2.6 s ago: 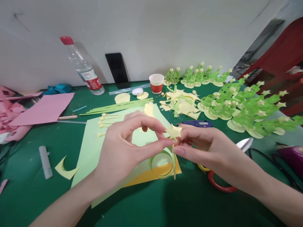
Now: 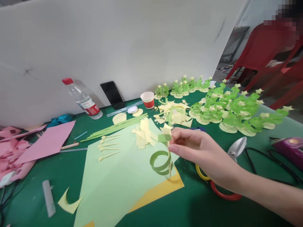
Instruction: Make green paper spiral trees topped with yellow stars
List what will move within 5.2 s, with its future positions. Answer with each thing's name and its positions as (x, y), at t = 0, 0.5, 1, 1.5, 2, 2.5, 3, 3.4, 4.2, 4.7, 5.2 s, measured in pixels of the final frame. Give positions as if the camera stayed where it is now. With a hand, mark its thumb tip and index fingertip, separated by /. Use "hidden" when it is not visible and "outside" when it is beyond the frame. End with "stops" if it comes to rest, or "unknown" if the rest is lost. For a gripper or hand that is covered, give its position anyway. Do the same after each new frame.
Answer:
star-topped yellow paper stick with green spiral strip: (167, 151) (165, 152) (165, 151) (169, 143) (168, 146) (161, 150) stops
blue hot glue gun with orange trigger: (198, 130) (198, 130) (198, 130) (198, 130) (198, 130) (198, 130) (200, 130) (197, 136) (191, 138) stops
right hand: (165, 148)/(171, 153) (162, 153)/(168, 157) (163, 152)/(167, 155) (166, 144)/(171, 144) (162, 151)/(167, 150) (197, 143)/(203, 135) (202, 139)/(206, 133) (190, 151)/(209, 152) (193, 152)/(209, 158) (194, 154)/(212, 159) (195, 154)/(212, 161)

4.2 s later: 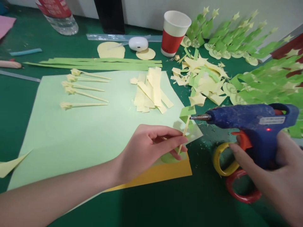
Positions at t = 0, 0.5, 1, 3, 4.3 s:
star-topped yellow paper stick with green spiral strip: (187, 125) (186, 125) (184, 126) (182, 130) (184, 124)
blue hot glue gun with orange trigger: (256, 124) (255, 124) (257, 128) (301, 128) (301, 128)
left hand: (186, 143)/(192, 147) (184, 142)/(192, 146) (183, 140)/(189, 144) (186, 136)/(186, 143) (183, 134)/(192, 150)
right hand: (233, 143)/(270, 164) (231, 145)/(272, 165) (233, 146)/(273, 169) unknown

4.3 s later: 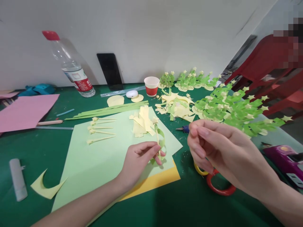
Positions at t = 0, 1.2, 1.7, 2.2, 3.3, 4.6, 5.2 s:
star-topped yellow paper stick with green spiral strip: (159, 140) (157, 138) (158, 139) (156, 137) (150, 132) (150, 127) (171, 116)
left hand: (159, 145)/(164, 153) (158, 143)/(161, 153) (158, 143)/(163, 154) (158, 142)/(162, 150) (152, 137)/(157, 145) (151, 134)/(156, 142) (173, 130)/(180, 140)

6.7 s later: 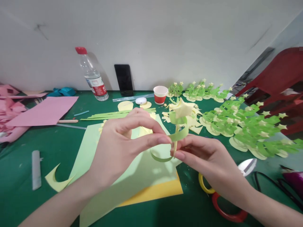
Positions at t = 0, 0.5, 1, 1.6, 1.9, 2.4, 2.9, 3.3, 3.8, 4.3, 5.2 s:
star-topped yellow paper stick with green spiral strip: (176, 131) (177, 131) (176, 128) (173, 128) (173, 128) (167, 128) (183, 129) (177, 133) (175, 133) (176, 137) (199, 117)
left hand: (171, 134)/(167, 142) (167, 133)/(162, 140) (165, 127)/(160, 131) (169, 128)/(160, 125) (169, 128)/(160, 125) (167, 127)/(159, 127) (167, 130)/(162, 126) (167, 129)/(164, 126) (169, 133)/(165, 132) (169, 136)/(163, 135) (171, 134)/(177, 130)
right hand: (171, 153)/(174, 160) (171, 153)/(177, 159) (170, 151)/(174, 157) (170, 155)/(172, 161) (170, 156)/(172, 161) (170, 153)/(165, 150) (172, 151)/(174, 155) (175, 157)/(174, 152) (172, 150)/(174, 158) (174, 152)/(172, 162) (194, 129)/(189, 135)

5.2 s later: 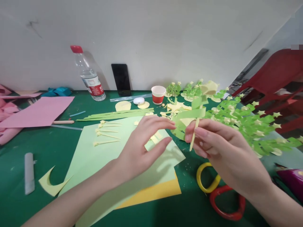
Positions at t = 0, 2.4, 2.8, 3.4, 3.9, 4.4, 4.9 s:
star-topped yellow paper stick with green spiral strip: (196, 117) (170, 122) (174, 127) (171, 149) (165, 147) (161, 146) (161, 146)
left hand: (169, 135)/(175, 130) (174, 143)/(173, 152) (175, 146)/(175, 153) (175, 169)/(173, 181) (167, 162)/(165, 170) (163, 156)/(164, 163) (163, 157)/(164, 164)

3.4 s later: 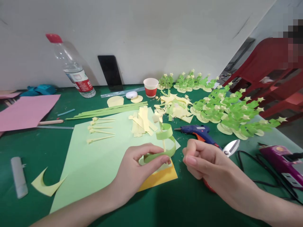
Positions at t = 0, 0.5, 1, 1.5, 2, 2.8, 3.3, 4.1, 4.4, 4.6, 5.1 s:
star-topped yellow paper stick with green spiral strip: (164, 138) (159, 137) (156, 137) (156, 137) (156, 137) (157, 137) (157, 138) (156, 137) stops
blue hot glue gun with orange trigger: (200, 132) (200, 132) (200, 132) (200, 132) (200, 132) (200, 132) (200, 132) (196, 132) (195, 128) (184, 128) (167, 133)
left hand: (169, 155)/(168, 167) (161, 151)/(160, 158) (158, 146)/(159, 153) (158, 147)/(160, 153) stops
right hand: (182, 155)/(195, 169) (170, 151)/(180, 162) (177, 113)/(180, 112) (175, 117)/(178, 115) (176, 117)/(178, 114) (173, 117)/(174, 113) (186, 114)/(186, 118) (204, 143)/(205, 139) (209, 134)/(210, 132) (204, 142)/(211, 132) (189, 149)/(202, 152)

